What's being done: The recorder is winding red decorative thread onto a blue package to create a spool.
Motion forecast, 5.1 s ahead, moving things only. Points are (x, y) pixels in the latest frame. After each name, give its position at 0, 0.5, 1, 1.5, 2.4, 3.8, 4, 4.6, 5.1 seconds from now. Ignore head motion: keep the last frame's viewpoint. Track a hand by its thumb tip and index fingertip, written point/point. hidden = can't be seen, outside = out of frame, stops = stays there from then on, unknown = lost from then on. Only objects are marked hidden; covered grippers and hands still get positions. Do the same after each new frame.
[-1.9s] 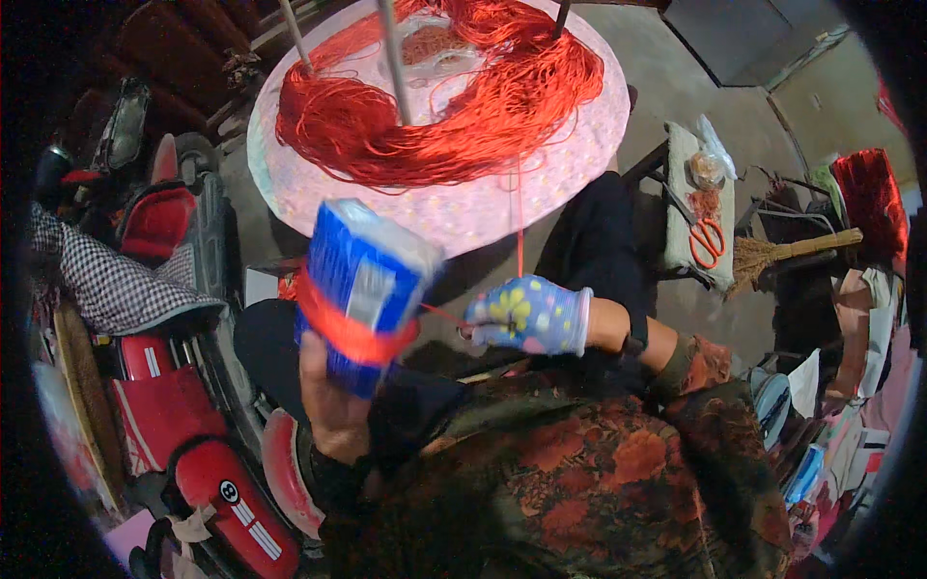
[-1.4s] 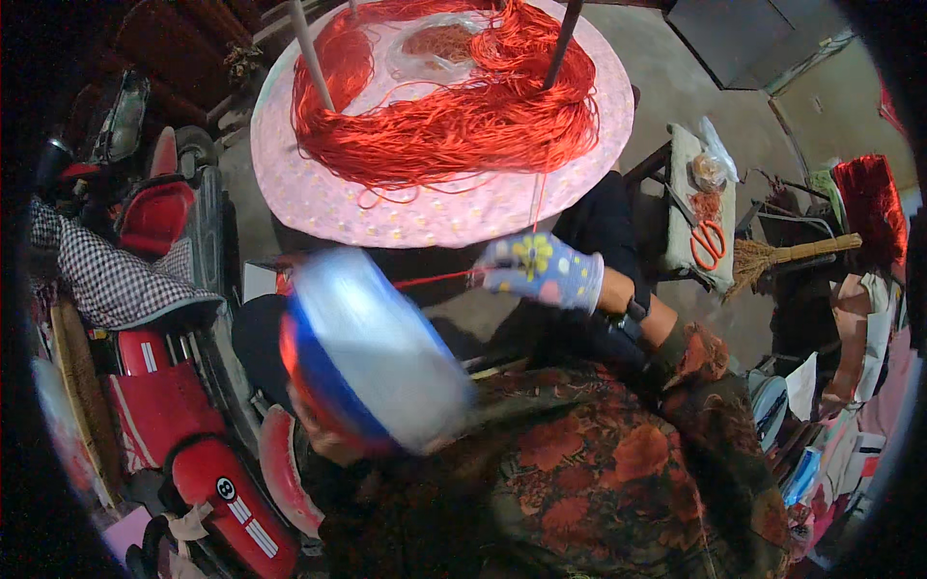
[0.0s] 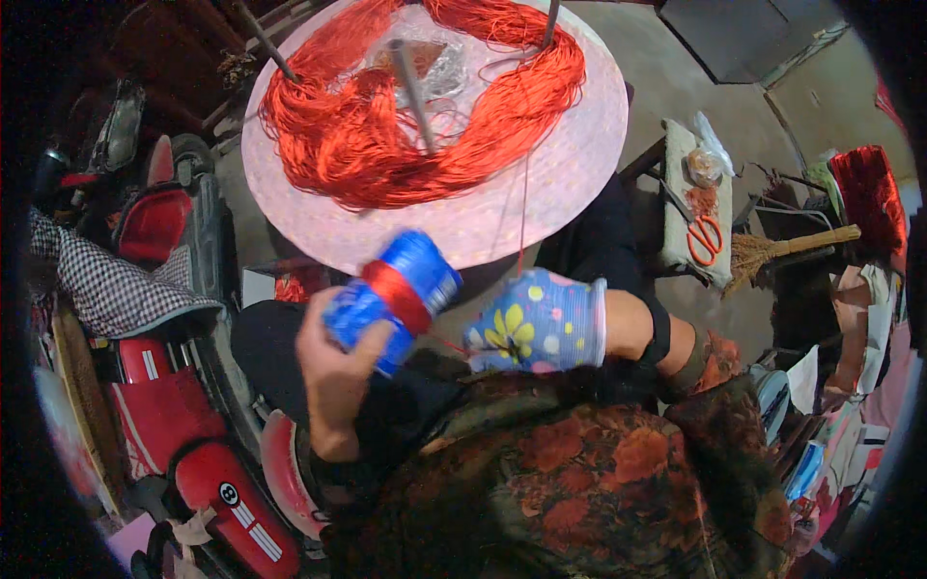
blue plastic package: (392, 300) (404, 305) (349, 307) (375, 306) (439, 402) (371, 307) (426, 324) (463, 362) (383, 281)
skein of red thread: (420, 145) (436, 144) (427, 146) (425, 130) (435, 128) (418, 147) (431, 144) (430, 152) (433, 132)
left hand: (384, 326)/(356, 294) (397, 334)/(375, 299) (295, 332)/(319, 290) (342, 340)/(345, 306) (418, 388)/(419, 332) (350, 357)/(357, 300) (421, 351)/(403, 312) (442, 368)/(430, 329) (370, 309)/(349, 278)
right hand: (491, 357)/(486, 345) (490, 364)/(484, 351) (487, 367)/(479, 362) (471, 363)/(467, 356) (474, 286)/(467, 278) (484, 330)/(476, 324) (491, 352)/(496, 334) (479, 354)/(483, 333) (489, 341)/(489, 327)

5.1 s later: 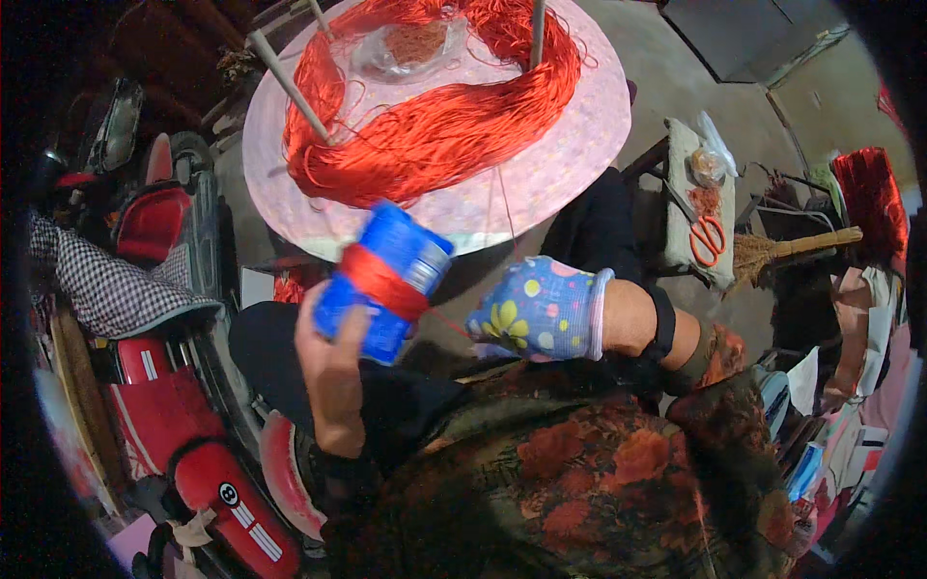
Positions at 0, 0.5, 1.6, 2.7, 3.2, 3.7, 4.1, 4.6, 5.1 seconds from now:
blue plastic package: (384, 282) (387, 455) (476, 374) (405, 283) (360, 269) (359, 296) (469, 389) (471, 360) (446, 341)
skein of red thread: (435, 130) (429, 130) (443, 133) (419, 138) (428, 148) (429, 147) (431, 145) (428, 127) (438, 132)
left hand: (371, 311)/(349, 278) (347, 409)/(387, 335) (451, 399)/(443, 350) (402, 315)/(376, 286) (328, 313)/(328, 276) (305, 335)/(325, 295) (441, 410)/(456, 349) (446, 372)/(437, 326) (443, 351)/(423, 314)
right hand: (491, 343)/(491, 329) (487, 311)/(484, 317) (489, 324)/(488, 300) (494, 346)/(495, 337) (495, 318)/(491, 308) (491, 295)/(487, 290) (491, 291)/(486, 278) (480, 314)/(477, 298) (485, 339)/(486, 319)

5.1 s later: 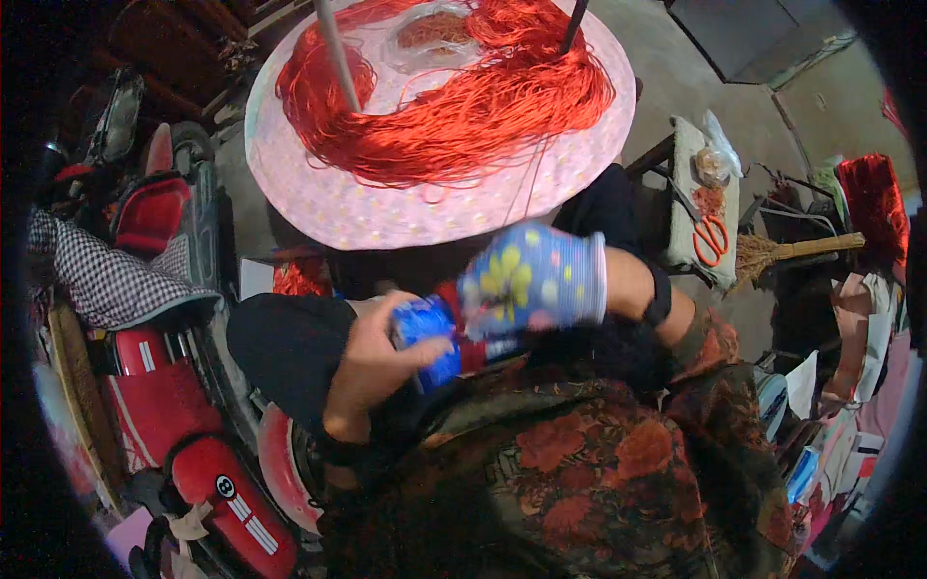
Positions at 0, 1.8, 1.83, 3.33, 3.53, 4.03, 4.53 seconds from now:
blue plastic package: (446, 336) (455, 326) (471, 340) (426, 322) (399, 272) (377, 262) (430, 374)
skein of red thread: (442, 123) (425, 159) (425, 158) (419, 140) (428, 141) (435, 137) (427, 156)
round pink turntable with pegs: (440, 104) (425, 145) stops
left hand: (443, 346)/(424, 308) (451, 325)/(434, 298) (452, 339)/(440, 307) (362, 335)/(379, 285) (391, 299)/(374, 278) (315, 302)/(350, 268) (357, 353)/(392, 301)
right hand: (486, 335)/(488, 315) (510, 329)/(516, 309) (503, 316)/(511, 298) (486, 296)/(481, 294) (498, 337)/(499, 329) (495, 310)/(487, 303) (494, 260)/(490, 255)

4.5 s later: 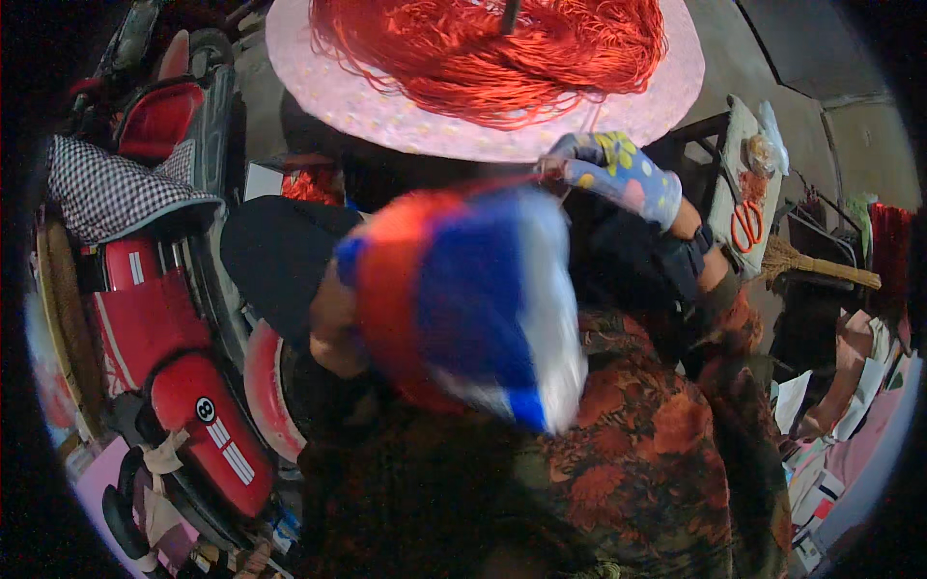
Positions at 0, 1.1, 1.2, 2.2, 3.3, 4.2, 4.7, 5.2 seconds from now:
blue plastic package: (461, 301) (470, 306) (458, 280) (403, 173) (438, 374) (392, 147) (373, 175) (499, 301)
skein of red thread: (490, 58) (485, 61) (484, 59) (503, 54) (510, 52) (511, 57) (524, 69) (493, 57)
round pink turntable with pegs: (485, 39) (488, 52) (485, 52) (513, 55) (506, 51) (513, 51) (511, 66) (499, 52)
left hand: (378, 264)/(426, 209) (416, 256)/(451, 219) (379, 224)/(430, 198) (364, 198)/(343, 168) (306, 245)/(358, 191) (358, 162)/(348, 150) (408, 214)/(375, 163) (452, 299)/(472, 251)
right hand: (547, 184)/(539, 179) (545, 180)/(538, 181) (543, 172)/(534, 177) (555, 294)/(548, 288) (562, 189)/(547, 196) (542, 256)/(545, 264) (532, 214)/(513, 222) (530, 205)/(527, 202)

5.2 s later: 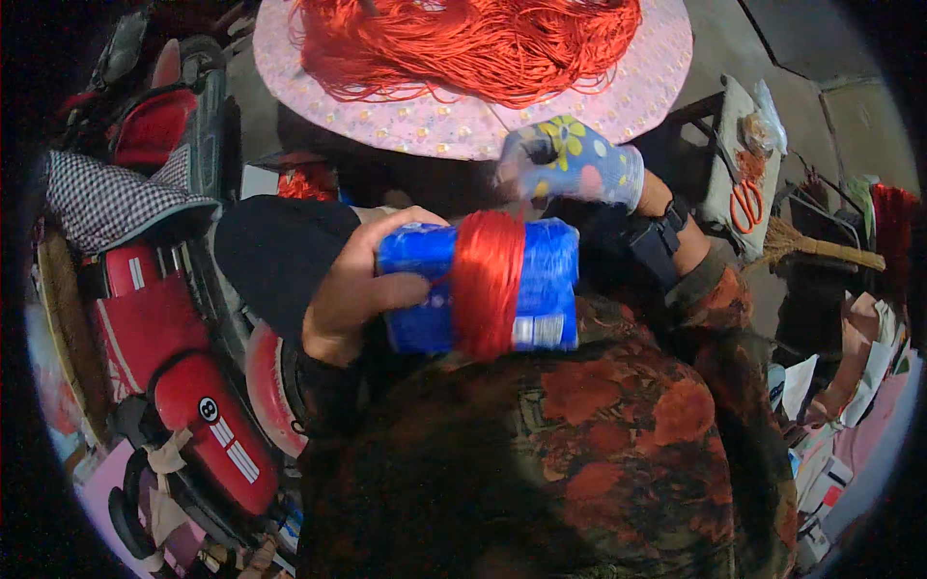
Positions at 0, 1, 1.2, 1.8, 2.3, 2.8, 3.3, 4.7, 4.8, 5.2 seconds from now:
blue plastic package: (481, 287) (492, 337) (435, 304) (476, 299) (478, 253) (452, 365) (368, 177) (372, 168) (351, 153) (475, 315)
skein of red thread: (466, 43) (452, 48) (448, 43) (463, 40) (470, 55) (470, 42) (465, 27) (505, 15) (480, 20) (465, 38)
round pink turntable with pegs: (472, 38) (463, 42) (464, 33) (463, 40) (469, 44) (466, 34) (465, 17) (456, 17) (447, 17) (445, 32)
left hand: (431, 286)/(453, 238) (430, 278)/(500, 273) (390, 165)/(500, 208) (466, 277)/(466, 224) (452, 255)/(451, 229) (370, 341)/(431, 280) (322, 210)/(312, 167) (329, 225)/(337, 181) (320, 209)/(312, 176) (397, 288)/(429, 253)
right hand: (512, 189)/(510, 186) (583, 143)/(573, 139) (579, 172)/(565, 161) (522, 164)/(519, 159) (558, 283)/(549, 249) (475, 170)/(467, 155) (569, 308)/(561, 292) (552, 170)/(550, 164) (545, 226)/(547, 222) (527, 154)/(528, 144)

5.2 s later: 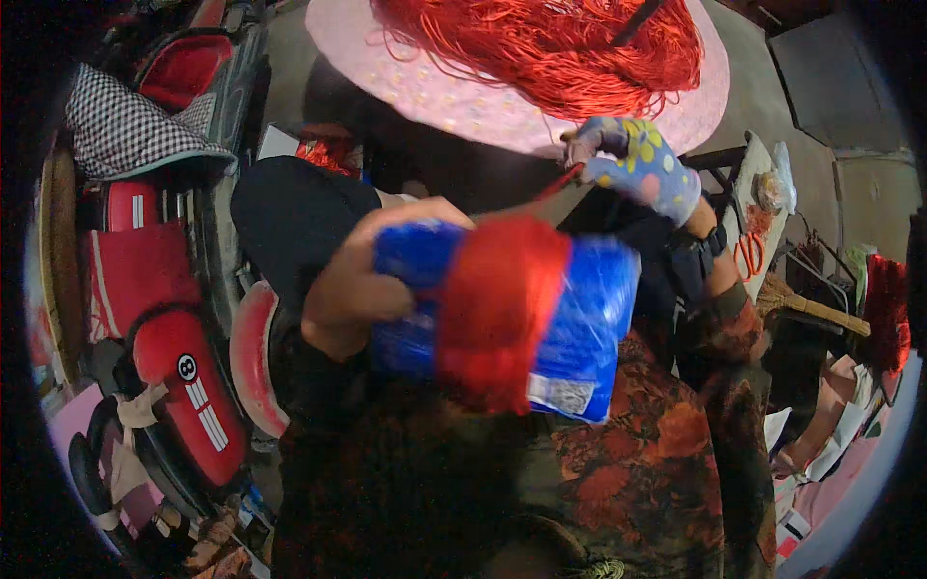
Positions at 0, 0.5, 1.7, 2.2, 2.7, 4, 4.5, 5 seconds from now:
blue plastic package: (504, 316) (527, 275) (500, 246) (487, 200) (464, 177) (454, 162) (507, 251) (527, 230)
round pink turntable with pegs: (521, 39) (537, 51) (532, 49) (526, 50) (521, 45) (522, 45) (527, 45) (540, 49)
left hand: (434, 276)/(465, 247) (485, 265)/(485, 233) (486, 247)/(478, 216) (469, 204)/(459, 188) (378, 182)/(420, 160) (361, 178)/(402, 151) (440, 244)/(465, 204) (497, 268)/(498, 232)
right hand: (574, 172)/(574, 163) (576, 253)/(584, 231) (589, 265)/(591, 258) (568, 279)/(564, 263) (565, 230)/(554, 226) (554, 238)/(551, 226) (559, 190)/(528, 164) (550, 297)/(600, 154)

